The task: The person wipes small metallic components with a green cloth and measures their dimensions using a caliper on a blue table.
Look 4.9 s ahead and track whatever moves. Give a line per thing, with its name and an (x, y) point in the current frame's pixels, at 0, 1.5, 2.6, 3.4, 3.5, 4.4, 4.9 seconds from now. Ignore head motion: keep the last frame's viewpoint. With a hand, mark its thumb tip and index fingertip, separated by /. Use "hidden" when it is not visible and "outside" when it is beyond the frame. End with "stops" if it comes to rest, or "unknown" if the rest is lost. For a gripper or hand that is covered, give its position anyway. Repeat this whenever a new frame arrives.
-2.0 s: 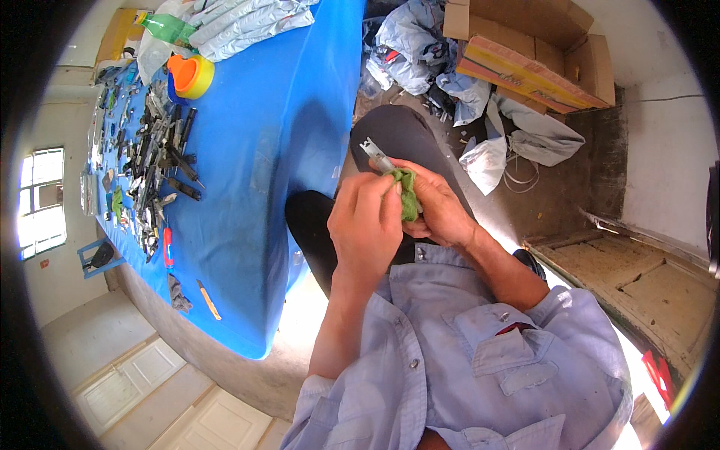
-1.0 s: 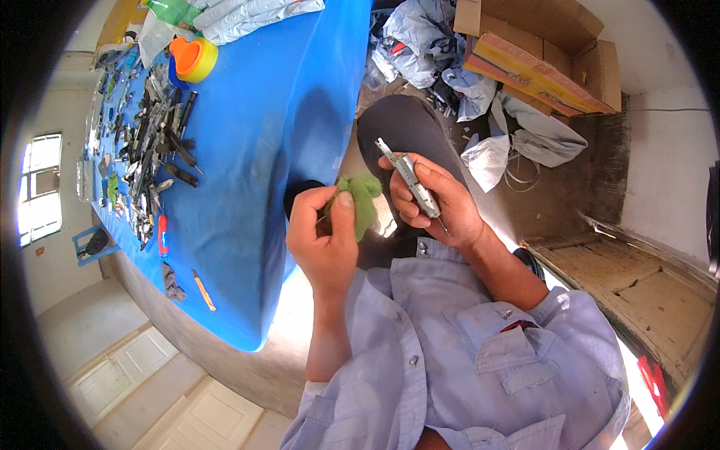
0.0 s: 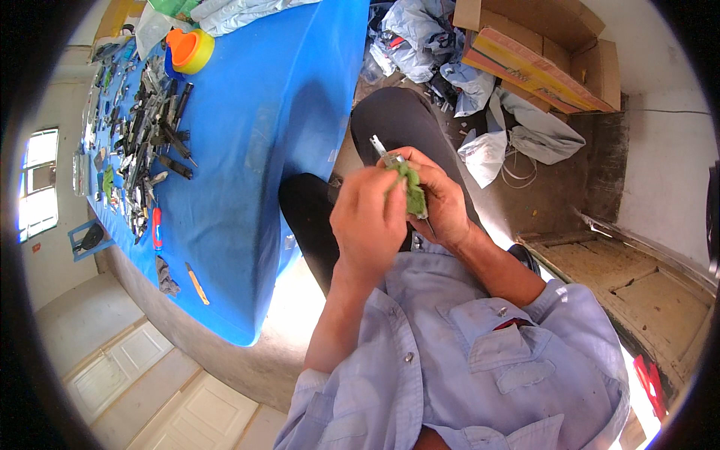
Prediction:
green cloth: (412, 191) (394, 176) (338, 223) (263, 235) (267, 247) (315, 247) (285, 212)
slim silver metal component with pin: (394, 164) (413, 200) (356, 234) (266, 207) (260, 228) (296, 226) (326, 232)
left hand: (397, 182)/(392, 176) (382, 168)/(376, 161) (323, 217)/(316, 215) (271, 239)/(256, 241) (271, 248)/(257, 252) (318, 253)/(307, 254) (280, 215)/(276, 215)
right hand: (413, 160)/(387, 162) (405, 164)/(382, 166) (326, 196)/(315, 208) (262, 198)/(259, 206) (257, 217)/(254, 226) (291, 207)/(285, 222) (315, 213)/(309, 233)

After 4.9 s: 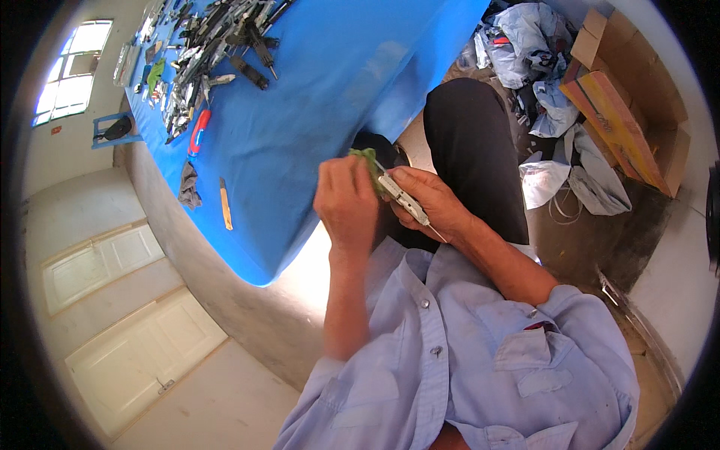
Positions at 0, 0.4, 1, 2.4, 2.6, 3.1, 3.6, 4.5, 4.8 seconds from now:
green cloth: (368, 162) (401, 199) (379, 166) (364, 191) (419, 212) (363, 185) (428, 212) (419, 211) (383, 186)
slim silver metal component with pin: (403, 198) (417, 187) (408, 204) (411, 186) (402, 183) (415, 194) (408, 186) (404, 185) (412, 203)
left hand: (361, 163)/(356, 161) (390, 197)/(384, 196) (375, 167)/(370, 167) (353, 185)/(347, 187) (413, 213)/(407, 209) (352, 183)/(347, 183) (418, 212)/(416, 209) (410, 206)/(406, 202) (372, 178)/(368, 179)
right hand: (399, 174)/(384, 193) (411, 155)/(389, 163) (400, 173)/(383, 188) (411, 165)/(387, 171) (408, 169)/(385, 172) (408, 171)/(387, 178) (409, 167)/(390, 176) (409, 168)/(391, 176) (404, 177)/(389, 185)

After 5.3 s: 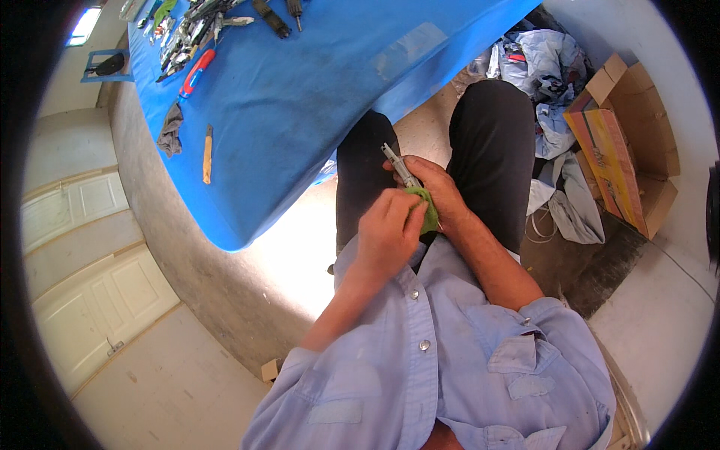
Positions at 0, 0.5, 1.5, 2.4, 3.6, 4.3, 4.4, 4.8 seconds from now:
green cloth: (425, 208) (387, 164) (376, 170) (402, 175) (239, 67) (226, 75) (236, 69) (224, 76)
slim silver metal component with pin: (405, 174) (410, 189) (409, 181) (415, 196) (228, 59) (247, 69) (224, 69) (246, 72)
left hand: (418, 207)/(415, 203) (375, 152)/(370, 152) (365, 163)/(359, 163) (390, 160)/(386, 158) (235, 66)/(230, 67) (222, 76)/(214, 78) (232, 72)/(224, 72) (218, 76)/(212, 78)
right hand: (408, 157)/(387, 166) (406, 159)/(394, 172) (408, 158)/(392, 167) (405, 160)/(393, 167) (247, 71)/(233, 61) (248, 77)/(229, 63) (248, 78)/(228, 63) (250, 78)/(230, 69)

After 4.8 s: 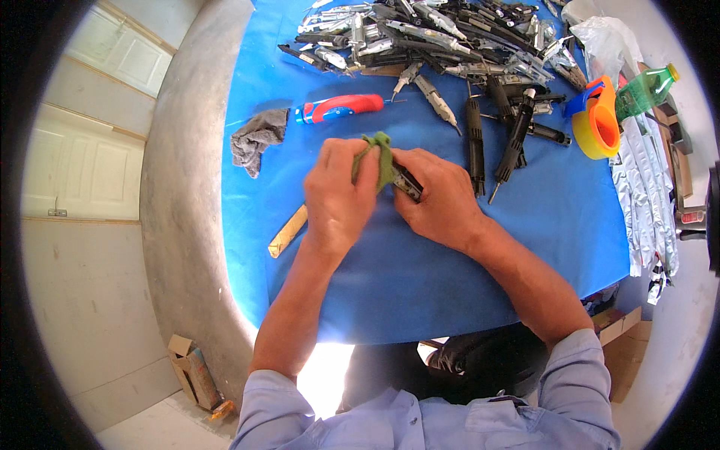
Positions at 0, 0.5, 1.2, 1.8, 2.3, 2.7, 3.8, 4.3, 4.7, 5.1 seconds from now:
green cloth: (378, 159) (407, 178) (367, 158) (365, 155) (401, 173) (371, 158) (404, 174) (368, 156) (407, 175) (358, 157)
slim silver metal component with pin: (403, 179) (393, 149) (403, 160) (399, 167) (390, 148) (403, 157) (386, 147) (408, 162) (400, 148) (404, 160)
left hand: (370, 149)/(364, 147) (397, 173)/(392, 166) (362, 155)/(353, 151) (356, 150)/(351, 146) (388, 169)/(385, 164) (365, 155)/(358, 149) (403, 180)/(400, 173) (359, 154)/(350, 150) (412, 190)/(407, 179) (351, 152)/(342, 148)
right hand: (401, 188)/(389, 155) (407, 182)/(398, 146) (408, 181)/(394, 149) (409, 190)/(389, 156) (410, 190)/(398, 144) (413, 187)/(391, 149) (416, 155)/(387, 145) stops

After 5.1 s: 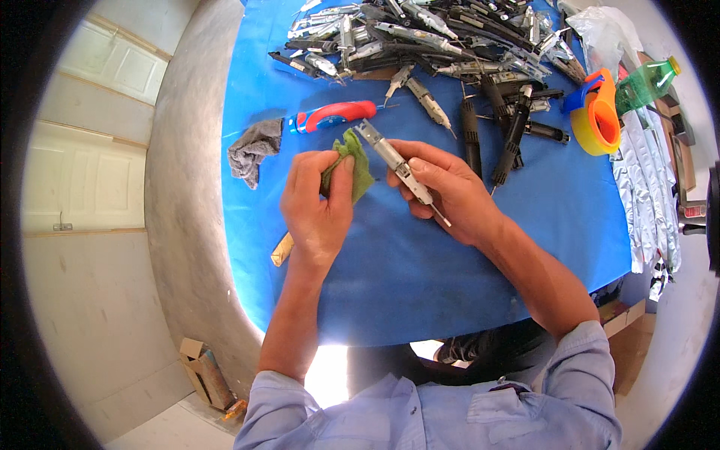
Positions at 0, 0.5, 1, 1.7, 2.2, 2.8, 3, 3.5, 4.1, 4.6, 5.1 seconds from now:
green cloth: (353, 166) (425, 249) (367, 325) (427, 354) (437, 324) (419, 325) (447, 338) (409, 312) (409, 313) (424, 333) (443, 353)
slim silver metal component with pin: (399, 166) (397, 167) (412, 224) (458, 307) (443, 325) (436, 318) (444, 330) (430, 326) (427, 327) (430, 336) (412, 313)
left hand: (346, 162)/(337, 158) (418, 249)/(414, 242) (355, 313)/(352, 306) (421, 345)/(416, 338) (428, 315)/(424, 310) (412, 315)/(406, 304) (441, 329)/(438, 320) (402, 302)/(398, 295) (403, 305)/(395, 298) (419, 324)/(411, 321) (433, 342)/(432, 337)
right hand: (412, 159)/(383, 149) (407, 171)/(381, 161) (417, 230)/(418, 205) (485, 315)/(471, 306) (444, 337)/(437, 329) (438, 335)/(438, 319) (438, 338)/(435, 323) (432, 344)/(442, 326) (425, 343)/(434, 328) stops

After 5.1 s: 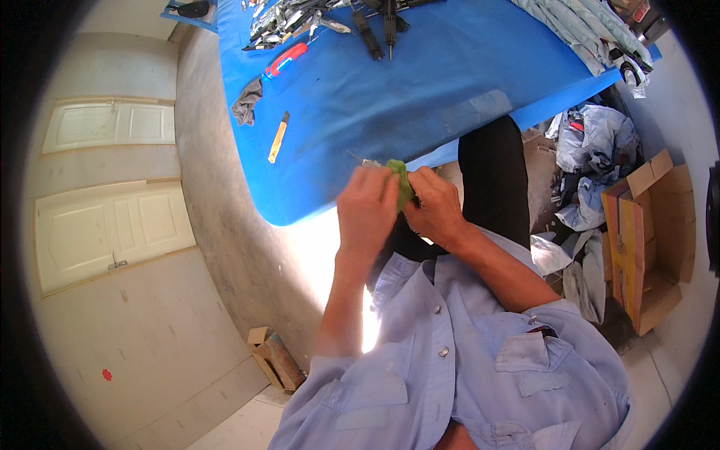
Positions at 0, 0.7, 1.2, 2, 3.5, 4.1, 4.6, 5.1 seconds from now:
green cloth: (401, 182) (316, 166) stops
slim silver metal component with pin: (375, 165) (397, 171) (375, 176) (339, 195) (370, 281) hidden hidden hidden
left hand: (392, 178)/(388, 172) (309, 163)/(301, 158) (355, 200)/(353, 192) (348, 205)/(354, 200) (356, 271)/(362, 278) (251, 209)/(258, 208) (256, 182)/(254, 184) (259, 183)/(254, 186)
right hand: (401, 194)/(402, 179) (406, 184)/(407, 176) (399, 186)/(386, 191) (360, 213)/(361, 225) (375, 193)/(368, 182) (417, 134)/(413, 122) (435, 109)/(430, 101) (430, 111)/(425, 104)

